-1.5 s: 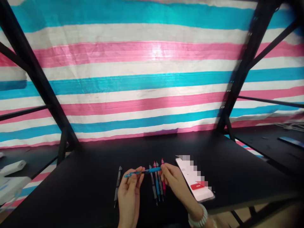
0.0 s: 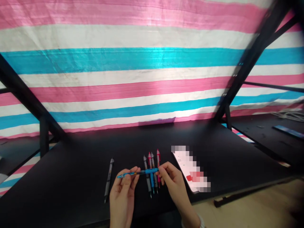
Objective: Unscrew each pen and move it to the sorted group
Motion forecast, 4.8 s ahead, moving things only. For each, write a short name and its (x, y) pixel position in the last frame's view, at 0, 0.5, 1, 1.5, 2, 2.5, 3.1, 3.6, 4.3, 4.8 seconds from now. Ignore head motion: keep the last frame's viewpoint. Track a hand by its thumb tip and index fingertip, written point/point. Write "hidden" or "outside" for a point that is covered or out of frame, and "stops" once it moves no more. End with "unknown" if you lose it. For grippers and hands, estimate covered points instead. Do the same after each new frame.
blue pen: (139, 173) (139, 171) (137, 172) (132, 172) (136, 174) (131, 178) (129, 179) (127, 181) (103, 188) (98, 181)
left hand: (130, 174)/(128, 172) (129, 173)/(128, 172) (129, 173)/(129, 172) (121, 175)/(122, 176) (126, 175)/(127, 175) (131, 175)/(130, 175) (128, 175)/(127, 175) (127, 175)/(124, 172) (110, 167)/(105, 157) (109, 156)/(107, 149)
right hand: (159, 166)/(159, 175) (157, 167)/(157, 171) (158, 169)/(157, 169) (171, 166)/(170, 165) (166, 169)/(165, 168) (159, 174)/(157, 178) (157, 176)/(155, 179) (154, 176)/(156, 190) (162, 172)/(157, 178) (160, 173)/(156, 180)

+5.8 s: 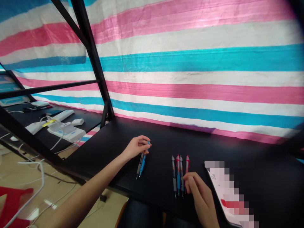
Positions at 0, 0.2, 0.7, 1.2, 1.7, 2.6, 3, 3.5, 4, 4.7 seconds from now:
blue pen: (144, 161) (144, 162) (146, 159) (147, 155) stops
gray pen: (174, 177) (174, 177) (174, 177) (170, 174) (173, 174) (177, 172) (172, 169) (172, 175) (173, 169) (168, 166)
left hand: (152, 145)/(151, 142) (151, 152)/(151, 145) (161, 161)/(169, 157) (164, 168)/(170, 171) (166, 171)/(170, 172) (168, 168)/(172, 171) (169, 171)/(166, 172) (172, 177)/(165, 190) (167, 168)/(166, 164) (160, 165)/(158, 161)
right hand: (189, 176)/(184, 186) (189, 176)/(183, 185) (190, 175)/(184, 184) (192, 174)/(186, 180) (184, 175)/(180, 183) (187, 177)/(179, 176) (184, 176)/(179, 182) (183, 179)/(176, 176) (193, 177)/(187, 175) (193, 170)/(188, 177)

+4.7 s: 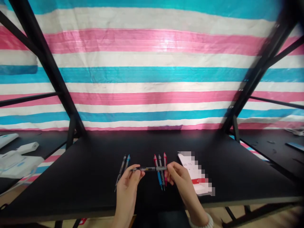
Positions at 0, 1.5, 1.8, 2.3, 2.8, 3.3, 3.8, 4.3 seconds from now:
right hand: (167, 165)/(166, 172) (166, 165)/(165, 169) (173, 167)/(172, 167) (181, 166)/(180, 167) (179, 168)/(178, 169) (168, 169)/(167, 184) (168, 171)/(166, 169) (166, 173)/(165, 177)

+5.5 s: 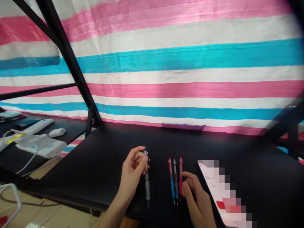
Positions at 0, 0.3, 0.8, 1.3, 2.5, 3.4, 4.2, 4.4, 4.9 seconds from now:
gray pen: (147, 178) (145, 177) (141, 169) (139, 168) (141, 163) stops
red pen with blue grip: (171, 181) (171, 181) (171, 181) (171, 181) (170, 185) (167, 180) (166, 179) stops
left hand: (147, 155)/(145, 150) (146, 154)/(143, 150) (145, 147)/(143, 144) (147, 148)/(145, 145) (169, 180)/(171, 181) (167, 178)/(164, 184) (160, 177)/(156, 176) (157, 175)/(155, 175) (156, 176)/(155, 178)
right hand: (183, 181)/(179, 176) (183, 182)/(179, 178) (183, 182)/(179, 179) (183, 182)/(179, 179) (186, 180)/(181, 179) (182, 183)/(175, 182) (183, 184)/(178, 183) (182, 186)/(180, 178) (187, 180)/(185, 191)

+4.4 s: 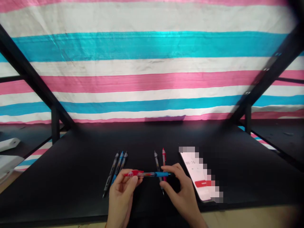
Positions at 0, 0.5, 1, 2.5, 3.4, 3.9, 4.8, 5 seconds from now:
left hand: (138, 175)/(136, 174) (137, 175)/(136, 177) (137, 175)/(135, 177) (129, 172)/(127, 172) (129, 175)/(128, 173) (136, 175)/(134, 172) (133, 172)/(132, 171) (132, 173)/(132, 171)
right hand: (164, 178)/(162, 171) (168, 171)/(168, 182) (169, 171)/(168, 179) (186, 171)/(185, 170) (182, 174)/(181, 173) (167, 174)/(165, 178) (164, 177)/(161, 174) (163, 177)/(163, 182)

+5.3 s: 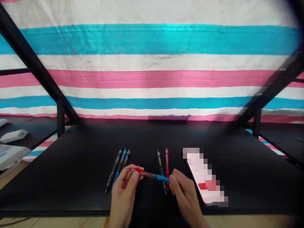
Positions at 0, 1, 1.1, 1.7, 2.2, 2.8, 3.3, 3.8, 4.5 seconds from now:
red pen with blue grip: (149, 175) (150, 169) (146, 165) (135, 177) (128, 164) (128, 163) (125, 169) (129, 163) (133, 156)
left hand: (137, 170)/(137, 168) (138, 162)/(139, 160) (133, 158)/(134, 154) (134, 152)/(132, 148) (133, 145)/(129, 137) (135, 141)/(132, 136) (137, 153)/(137, 147) (144, 163)/(156, 156) (153, 173)/(159, 171)
right hand: (171, 174)/(176, 194) (166, 178)/(169, 192) (167, 179)/(166, 187) (167, 178)/(164, 180) (166, 178)/(163, 183) (167, 178)/(165, 184) (166, 179)/(166, 184) (176, 174)/(173, 173) (167, 174)/(161, 176)

